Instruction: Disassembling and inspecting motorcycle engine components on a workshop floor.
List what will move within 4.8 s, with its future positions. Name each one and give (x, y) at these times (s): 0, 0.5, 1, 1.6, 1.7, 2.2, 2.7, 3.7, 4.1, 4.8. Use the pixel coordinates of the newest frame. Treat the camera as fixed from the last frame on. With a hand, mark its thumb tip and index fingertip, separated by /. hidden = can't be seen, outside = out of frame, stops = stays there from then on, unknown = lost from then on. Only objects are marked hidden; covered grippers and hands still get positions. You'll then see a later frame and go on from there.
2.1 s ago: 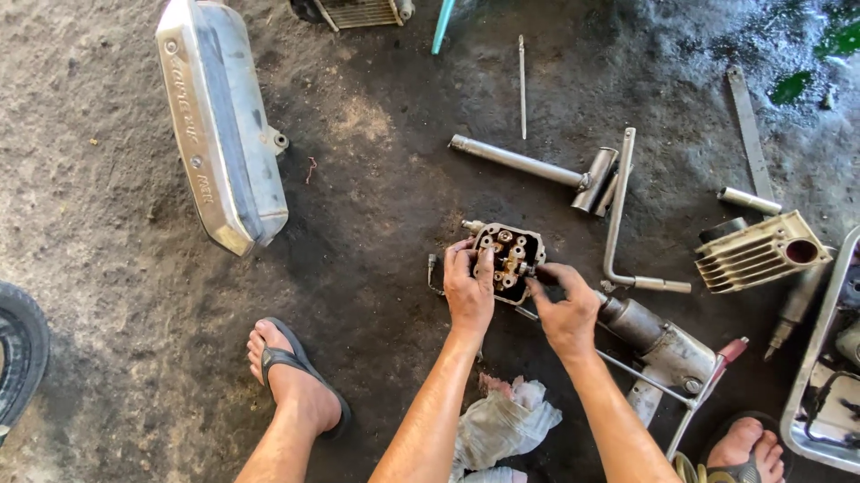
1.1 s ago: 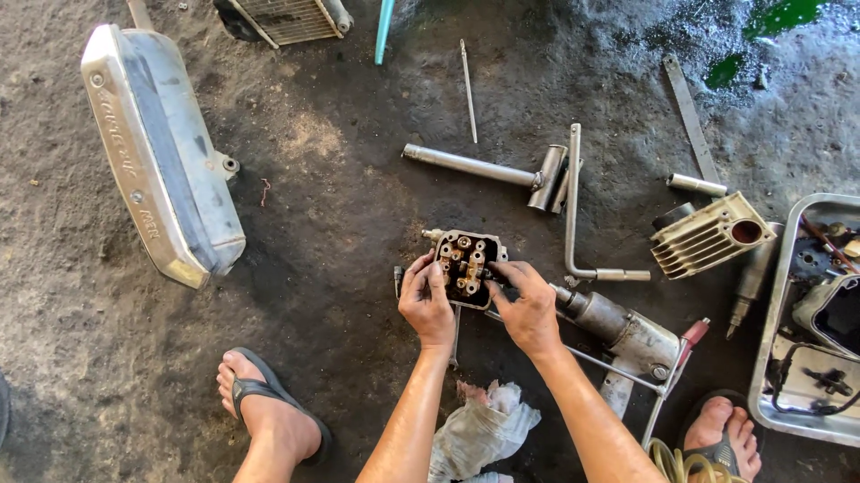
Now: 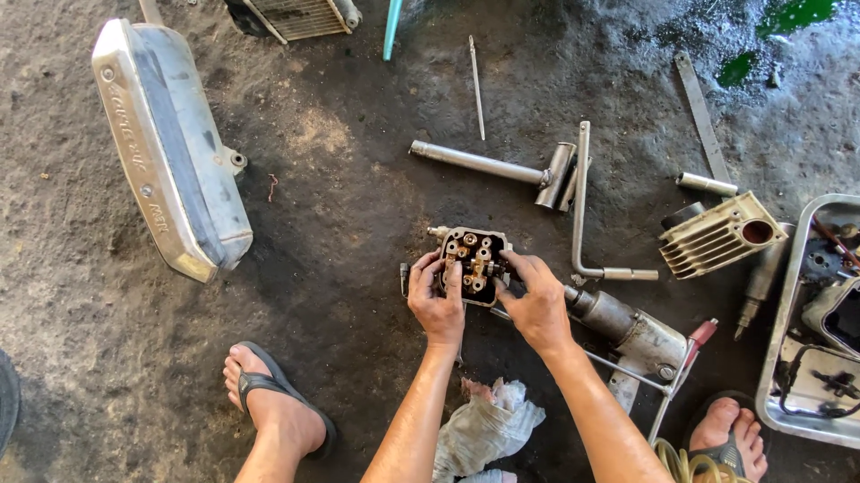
right hand: (497, 284)/(505, 252) (497, 286)/(507, 271) (495, 286)/(509, 270) (494, 283)/(505, 276) (493, 282)/(505, 279) (498, 280)/(509, 270) (497, 284)/(504, 256) (494, 290)/(501, 263) stops

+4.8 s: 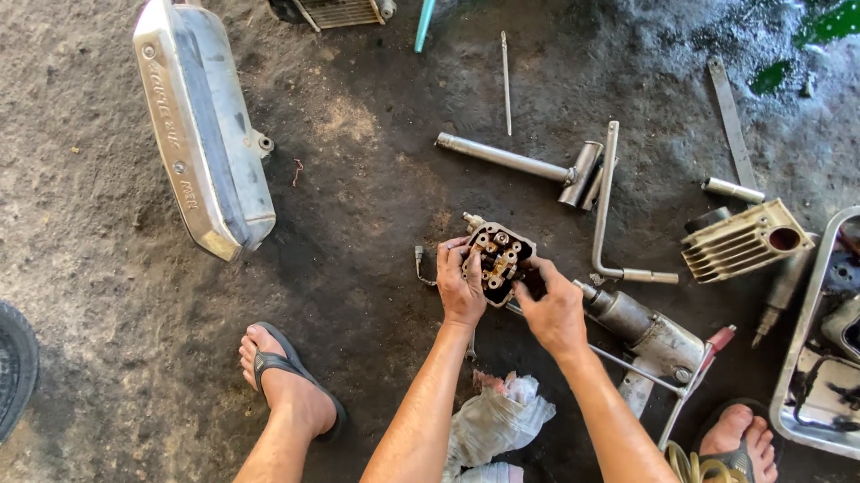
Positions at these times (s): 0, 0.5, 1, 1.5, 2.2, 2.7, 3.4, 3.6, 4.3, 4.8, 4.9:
motorcycle cylinder head: (496, 263) (474, 243) (467, 246) (475, 248) (466, 236) (464, 235) (456, 228) (463, 230) (455, 248) stops
left hand: (475, 252)/(470, 250) (444, 213)/(454, 225) (437, 218)/(452, 228) (447, 214)/(452, 221) (447, 189)/(458, 208) (446, 185)/(454, 206) (437, 181)/(448, 202) (436, 186)/(448, 207) (397, 208)/(420, 223) (402, 208)/(430, 217) (403, 209)/(431, 217)
right hand: (514, 283)/(528, 259) (477, 266)/(490, 245) (465, 272)/(482, 251) (494, 285)/(496, 250) (480, 249)/(484, 232) (485, 235)/(490, 219) (503, 217)/(503, 199) (510, 223)/(512, 204) (499, 263)/(503, 233) (500, 267)/(489, 237) (500, 266)/(491, 237)

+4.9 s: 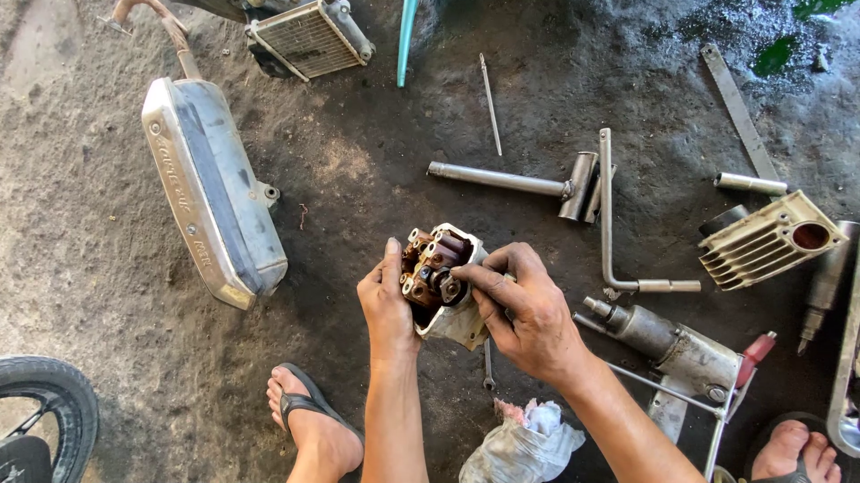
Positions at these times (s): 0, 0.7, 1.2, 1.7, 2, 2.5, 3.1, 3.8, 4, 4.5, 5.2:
motorcycle cylinder head: (442, 283) (447, 289) (446, 287) (444, 274) (443, 265) (441, 270) (448, 272) (450, 267) (456, 269) (467, 266) (470, 248)
left hand: (388, 245)/(418, 248) (403, 245)/(432, 256) (393, 244)/(428, 253) (388, 246)/(421, 253) (383, 257)/(404, 252) (396, 279)/(405, 271) (410, 277)/(415, 272) (408, 258)/(414, 260) (416, 252)/(430, 258) (429, 242)/(439, 258) (446, 201)/(438, 213)
right hand: (478, 294)/(462, 268) (471, 298)/(456, 268) (468, 312)/(456, 271) (463, 312)/(465, 268) (466, 306)/(473, 266) (477, 290)/(488, 280) (486, 281)/(483, 296) (482, 294)/(495, 265) (479, 295)/(488, 261) (487, 293)/(492, 266) (487, 267)/(500, 241)

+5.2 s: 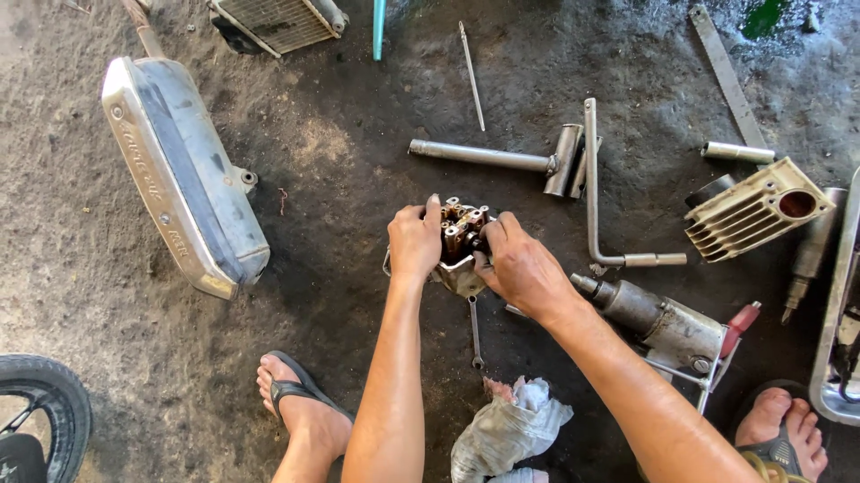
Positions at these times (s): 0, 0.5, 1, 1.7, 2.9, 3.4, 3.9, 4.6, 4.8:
motorcycle cylinder head: (460, 246) (461, 247) (463, 248) (465, 264) (465, 254) stops
left hand: (434, 197)/(427, 209) (433, 197)/(425, 208) (431, 201)/(426, 212) (430, 237)/(437, 242) (434, 209)/(433, 218) (434, 209)/(436, 222) stops
right hand: (478, 266)/(489, 238) (477, 258)/(485, 234) (480, 262)/(484, 237) (487, 289)/(489, 266) (480, 268)/(490, 249) (483, 279)/(485, 249) (482, 268)/(493, 254) (490, 286)/(486, 255) (480, 284)/(492, 247)

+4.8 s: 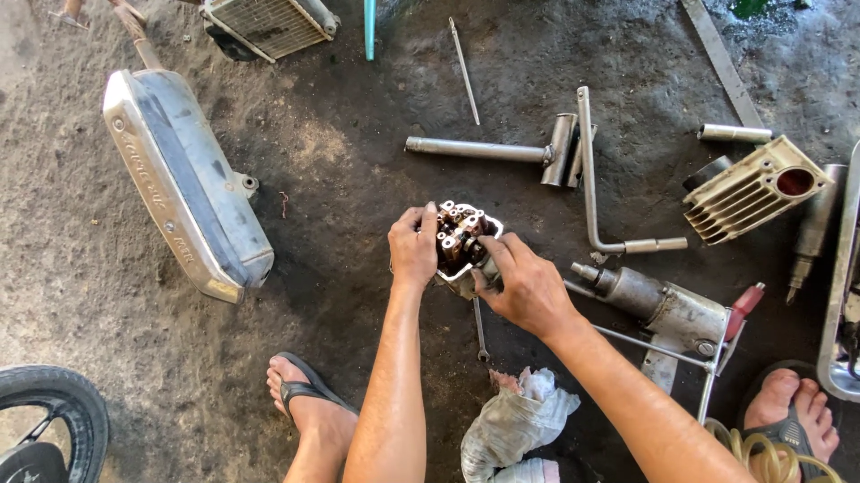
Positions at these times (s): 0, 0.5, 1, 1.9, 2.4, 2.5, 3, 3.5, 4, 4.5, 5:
motorcycle cylinder head: (464, 247) (463, 249) (468, 253) (487, 278) (511, 281) (514, 280) (518, 273) (513, 266) (509, 266) (518, 270) (521, 269)
left hand: (431, 205)/(435, 214) (431, 206)/(433, 215) (431, 227)/(438, 231) (463, 275)/(460, 278) (508, 312)/(485, 290) (512, 313)/(490, 291) (518, 306)/(496, 280) (511, 293)/(493, 272) (498, 289)/(480, 265) (503, 303)/(488, 275) (503, 300)/(488, 274)
right hand: (475, 274)/(484, 237) (474, 265)/(488, 243) (482, 273)/(496, 251) (520, 285)/(529, 266) (562, 299)/(568, 276) (561, 300)/(568, 274) (567, 289)/(565, 272) (557, 288)/(561, 273) (551, 287)/(553, 265) (562, 278)/(565, 269) (573, 277)/(566, 282)

